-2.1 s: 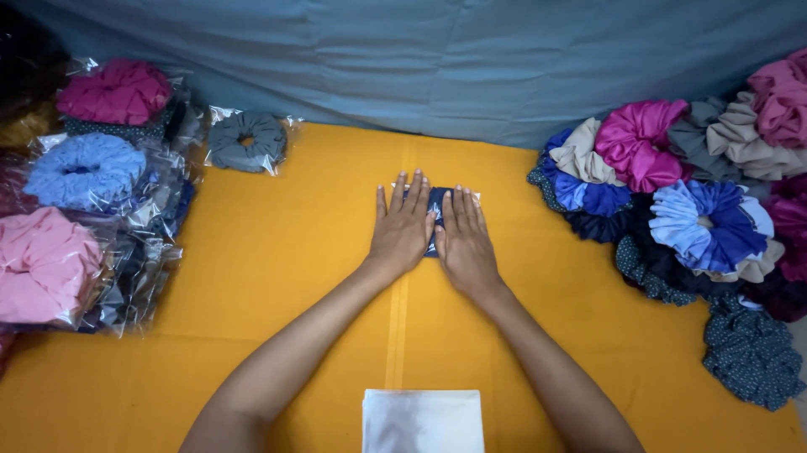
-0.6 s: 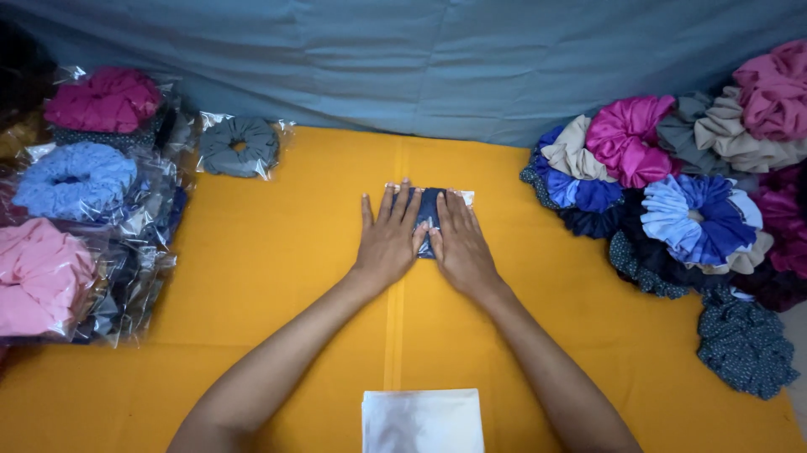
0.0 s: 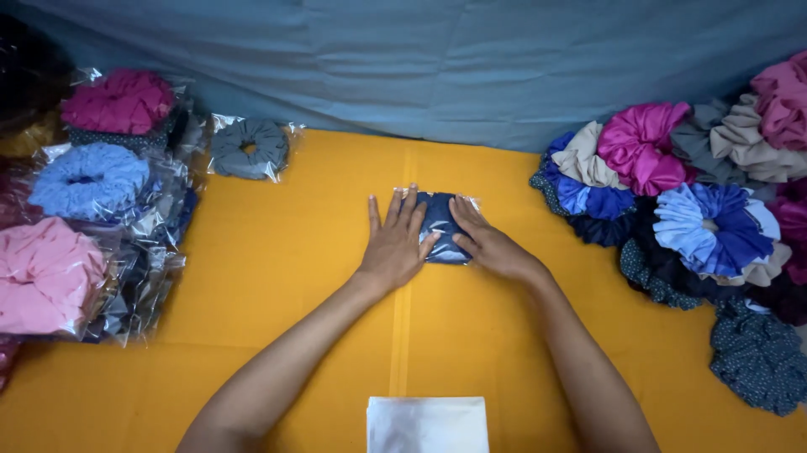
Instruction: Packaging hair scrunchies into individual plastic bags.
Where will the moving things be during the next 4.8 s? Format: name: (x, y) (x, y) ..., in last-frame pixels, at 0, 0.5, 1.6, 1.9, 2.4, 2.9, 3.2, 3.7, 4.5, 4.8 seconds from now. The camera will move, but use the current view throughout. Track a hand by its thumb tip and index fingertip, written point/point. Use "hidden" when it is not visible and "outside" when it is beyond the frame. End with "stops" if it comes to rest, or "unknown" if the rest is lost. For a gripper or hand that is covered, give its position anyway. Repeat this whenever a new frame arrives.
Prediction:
navy scrunchie in clear plastic bag: (438, 226) (438, 227) (433, 227) (431, 232) (365, 194) (234, 158) (223, 142) (218, 136) (212, 138) (260, 150)
left hand: (437, 233)/(423, 206) (438, 236)/(422, 207) (405, 217)/(402, 187) (406, 224)/(402, 183) (336, 181)/(308, 134) (195, 148)/(166, 132) (211, 140)/(200, 123) (247, 144)/(230, 124) (246, 140)/(230, 117) (288, 149)/(289, 126)
right hand: (458, 240)/(450, 204) (454, 258)/(451, 205) (464, 232)/(460, 184) (458, 238)/(463, 196) (396, 202)/(408, 157) (265, 157)/(275, 121) (250, 139)/(264, 110) (251, 137)/(256, 114) (259, 136)/(259, 115) (309, 147)/(314, 127)

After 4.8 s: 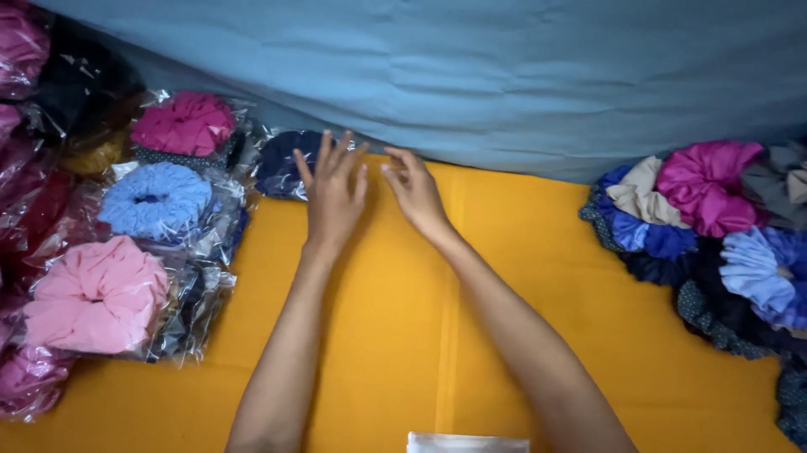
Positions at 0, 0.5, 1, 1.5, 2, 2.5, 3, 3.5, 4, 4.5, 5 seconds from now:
teal polka-dot scrunchie: (794, 403) (794, 403) (794, 403) (794, 403) outside outside outside outside (699, 346) (562, 296) (505, 273)
left hand: (364, 171)/(367, 148) (526, 255)/(539, 241) (650, 350)/(664, 342) (802, 428)/outside outside outside outside outside (680, 356)/(656, 313) (536, 279)/(524, 284) (473, 273)/(475, 263)
right hand: (383, 169)/(387, 150) (579, 247)/(585, 220) outside outside outside outside outside outside (692, 342)/(713, 323) (575, 285)/(578, 259) (532, 260)/(530, 235)

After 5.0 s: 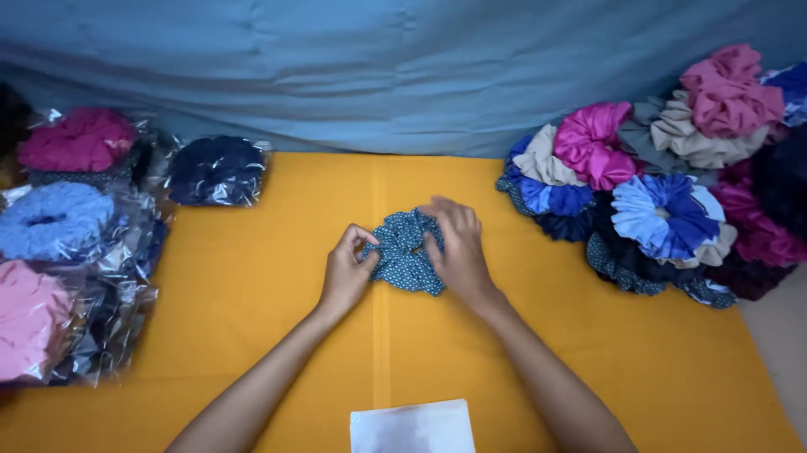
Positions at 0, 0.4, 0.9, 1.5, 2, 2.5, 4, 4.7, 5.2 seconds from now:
teal polka-dot scrunchie: (407, 252) (415, 242) (412, 234) (412, 227) (414, 224) (415, 229) (408, 224) stops
left hand: (376, 256)/(375, 246) (378, 248)/(376, 238) (385, 256)/(384, 251) (385, 266)/(382, 262) (397, 270)/(394, 257) (403, 272)/(399, 268) (389, 266)/(387, 254) (387, 272)/(389, 250) (396, 269)/(387, 266)
right hand: (426, 235)/(419, 211) (393, 280)/(390, 268) (414, 276)/(413, 265) (436, 259)/(433, 258) (411, 269)/(404, 255) (443, 260)/(437, 259) (430, 261)/(428, 260) (408, 274)/(407, 261) (442, 255)/(441, 256)

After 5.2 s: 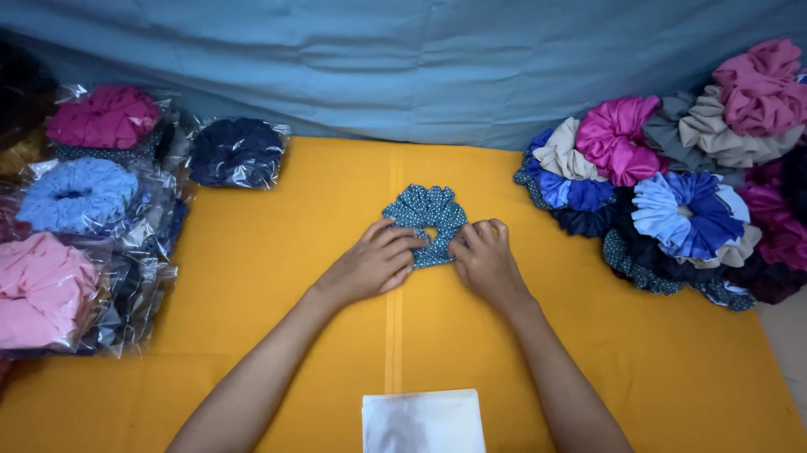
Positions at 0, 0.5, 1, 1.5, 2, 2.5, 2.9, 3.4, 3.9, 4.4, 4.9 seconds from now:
left hand: (413, 267)/(404, 263) (401, 264)/(410, 253) (403, 264)/(407, 262) (402, 260)/(406, 254) (409, 265)/(402, 260) (393, 256)/(399, 247) (393, 260)/(405, 256) (394, 258)/(400, 249) (404, 262)/(407, 260) (399, 259)/(403, 254) (408, 276)/(413, 251)
right hand: (460, 254)/(458, 255) (434, 269)/(431, 267) (465, 260)/(460, 255) (435, 264)/(433, 257) (444, 268)/(453, 258) (447, 262)/(438, 256) (463, 247)/(464, 246) (443, 259)/(440, 256) (438, 263)/(442, 252) (443, 260)/(439, 259) (418, 281)/(420, 260)

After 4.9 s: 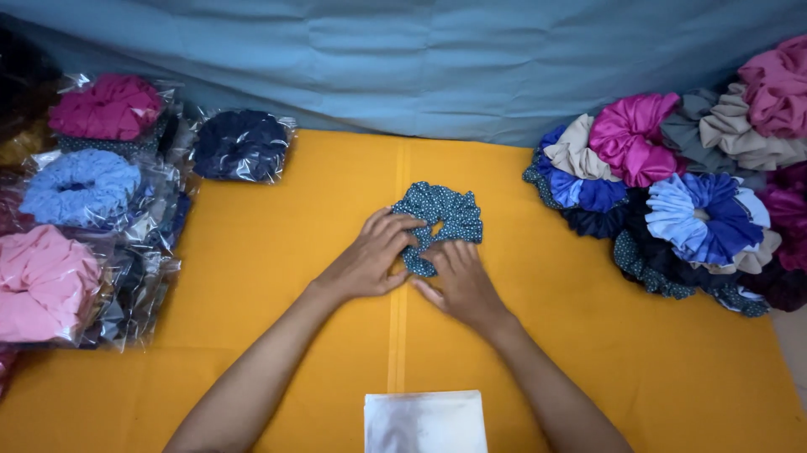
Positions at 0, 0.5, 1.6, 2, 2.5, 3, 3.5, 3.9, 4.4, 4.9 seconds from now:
left hand: (410, 272)/(415, 246) (407, 256)/(404, 252) (411, 265)/(413, 262) (404, 266)/(408, 243) (405, 257)/(405, 254) (408, 265)/(416, 245) (409, 263)/(412, 260) (392, 253)/(401, 248) (414, 259)/(409, 258) (401, 257)/(410, 245)
right hand: (419, 276)/(422, 256) (459, 253)/(454, 253) (456, 252)/(456, 250) (435, 268)/(429, 252) (459, 250)/(461, 252) (445, 262)/(438, 256) (448, 266)/(456, 249) (447, 257)/(440, 251) (435, 271)/(446, 247) (449, 261)/(443, 254)

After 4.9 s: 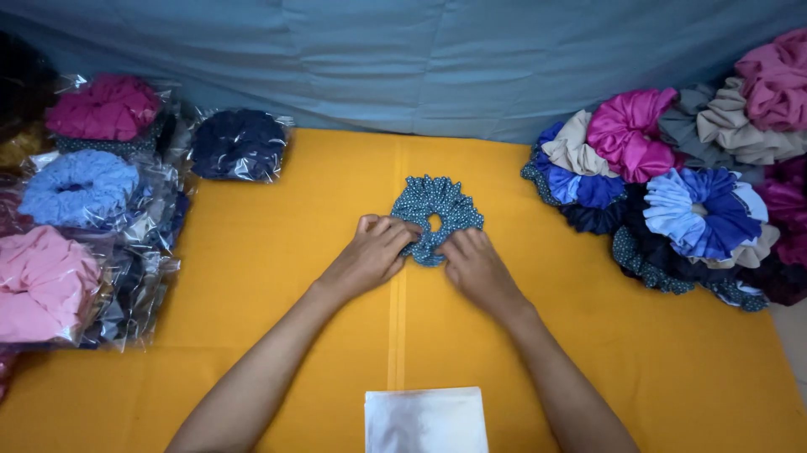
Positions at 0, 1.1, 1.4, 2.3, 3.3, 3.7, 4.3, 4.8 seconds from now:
left hand: (404, 255)/(412, 244) (398, 251)/(405, 249) (402, 253)/(404, 248) (402, 254)/(406, 251) (389, 249)/(412, 240) (398, 243)/(408, 242) (391, 234)/(407, 227) (397, 239)/(403, 235)
right hand: (451, 260)/(445, 253) (465, 248)/(461, 249) (454, 259)/(460, 246) (459, 243)/(458, 247) (444, 262)/(448, 250) (434, 257)/(432, 254) (431, 261)/(438, 253) (436, 253)/(442, 251)

